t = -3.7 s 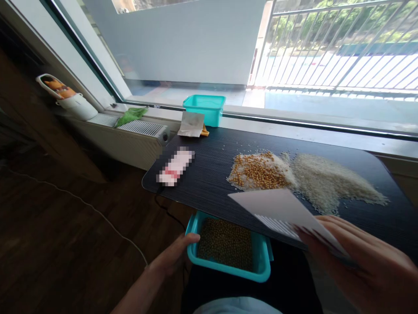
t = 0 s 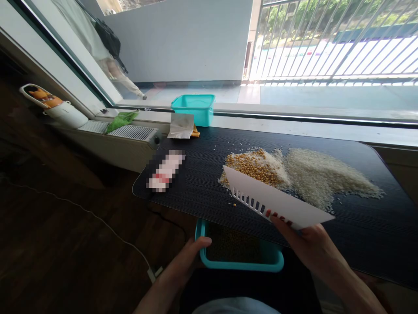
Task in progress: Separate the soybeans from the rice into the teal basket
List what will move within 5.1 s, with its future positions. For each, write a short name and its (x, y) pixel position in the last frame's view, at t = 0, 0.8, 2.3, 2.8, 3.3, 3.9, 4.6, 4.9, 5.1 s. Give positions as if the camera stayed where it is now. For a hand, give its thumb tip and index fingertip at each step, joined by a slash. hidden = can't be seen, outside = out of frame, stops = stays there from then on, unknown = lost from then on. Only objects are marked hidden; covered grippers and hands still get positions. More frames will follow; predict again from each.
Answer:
white slotted plastic scraper: (273, 201) (282, 232) (261, 192) (262, 192) (259, 198) (256, 198) (257, 218) (276, 196) (265, 195)
teal basket with soybeans: (238, 247) (239, 248) (234, 245) (232, 243) stops
left hand: (210, 236)/(214, 234) (211, 240)/(214, 238) (206, 237)/(211, 235) (204, 237)/(209, 233) (204, 237)/(209, 235) (203, 236)/(207, 234) stops
right hand: (271, 218)/(265, 211) (281, 243)/(272, 237) (264, 209)/(258, 204) (262, 209)/(258, 204) (260, 214)/(254, 208) (257, 214)/(251, 210) (261, 232)/(253, 224) (268, 215)/(262, 208) (263, 212)/(257, 206)

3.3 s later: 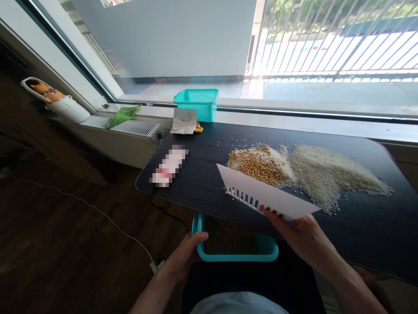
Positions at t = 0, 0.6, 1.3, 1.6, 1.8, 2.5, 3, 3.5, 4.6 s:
white slotted plastic scraper: (264, 194) (261, 194) (261, 214) (282, 192) (270, 191) (254, 213) (262, 175) (258, 173) (247, 180)
teal basket with soybeans: (234, 238) (234, 237) (231, 237) (233, 236) (233, 237) (231, 236) (232, 238) (233, 238) (220, 229)
left hand: (207, 232)/(212, 230) (206, 231)/(211, 229) (204, 231)/(209, 230) (206, 230)/(210, 229) (205, 231)/(209, 228) (203, 231)/(209, 230) (203, 231)/(207, 229) (204, 230)/(207, 229) (194, 226)/(198, 227)
right hand: (265, 210)/(259, 204) (262, 210)/(255, 206) (265, 227)/(257, 220) (274, 211)/(267, 204) (268, 208)/(262, 202) (261, 231)/(253, 225) (261, 192)/(257, 190) (258, 190)/(256, 189) (249, 196)/(245, 194)

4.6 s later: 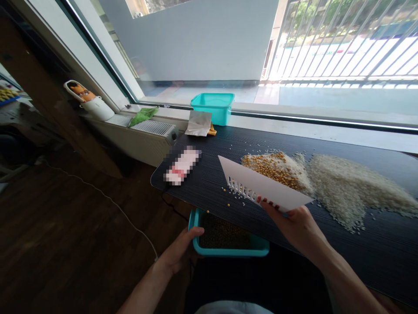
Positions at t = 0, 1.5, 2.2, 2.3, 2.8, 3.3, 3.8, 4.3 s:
white slotted plastic scraper: (260, 186) (281, 187) (282, 187) (280, 188) (282, 189) (279, 189) (265, 194) (286, 185)
right hand: (262, 203)/(256, 200) (276, 208)/(272, 206) (276, 209)/(273, 209) (275, 210)/(273, 212) (275, 210)/(273, 213) (273, 211)/(271, 212) (262, 215)/(258, 217) (273, 208)/(271, 206)

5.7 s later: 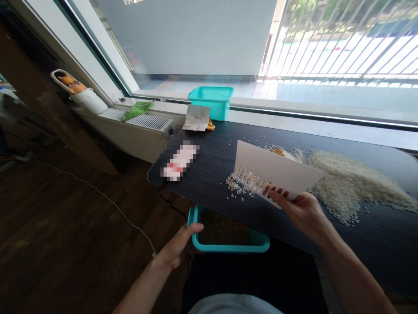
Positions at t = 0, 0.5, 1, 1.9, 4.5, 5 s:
white slotted plastic scraper: (273, 172) (265, 172) (274, 179) (261, 178) (331, 200) (322, 205)
teal basket with soybeans: (228, 229) (227, 230) (225, 228) (225, 229) (273, 268) (276, 270)
left hand: (203, 223)/(205, 224) (202, 223)/(204, 224) (200, 223)/(203, 223) (200, 223)/(204, 223) (240, 241)/(244, 244) (241, 246)/(243, 241)
right hand: (265, 192)/(264, 194) (261, 188)/(260, 193) (269, 198)/(269, 202) (259, 197)/(260, 201) (341, 217)/(321, 208) (333, 224)/(318, 215)

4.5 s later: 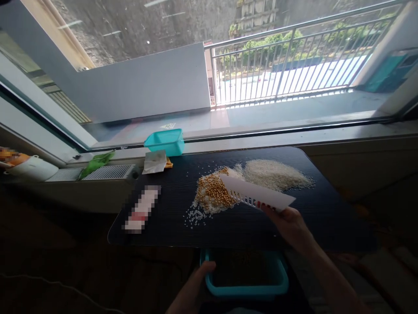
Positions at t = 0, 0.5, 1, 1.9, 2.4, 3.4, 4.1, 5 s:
white slotted plastic scraper: (256, 194) (253, 200) (263, 198) (255, 194) (251, 207) (267, 216) (247, 199) (277, 213)
left hand: (212, 257)/(220, 260) (211, 262)/(217, 257) (213, 260)/(220, 257) (213, 258)/(219, 256) (210, 258)/(213, 251) (212, 258)/(218, 260) (211, 259)/(216, 255) (214, 258)/(219, 256)
right hand: (260, 204)/(256, 202) (258, 211)/(256, 207) (264, 212)/(262, 212) (259, 208)/(256, 209) (255, 218)/(254, 222) (266, 228)/(264, 223) (248, 208)/(247, 204) (276, 226)/(274, 221)

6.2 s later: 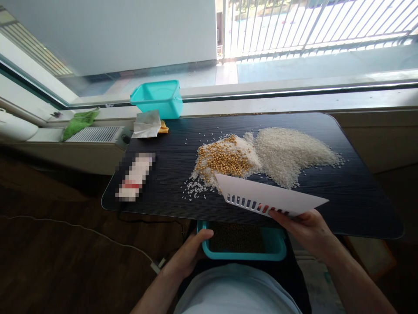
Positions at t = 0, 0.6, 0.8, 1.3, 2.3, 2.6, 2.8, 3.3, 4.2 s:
white slotted plastic scraper: (268, 196) (274, 187) (273, 185) (278, 184) (261, 190) (261, 182) (255, 186) (261, 176) (257, 177)
right hand: (271, 213)/(265, 206) (272, 203)/(269, 199) (270, 201)/(269, 196) (276, 202)/(273, 196) (261, 211)/(258, 205) (258, 202)/(256, 197) (256, 203)/(254, 198) (259, 194)/(259, 190) (261, 194)/(257, 191)

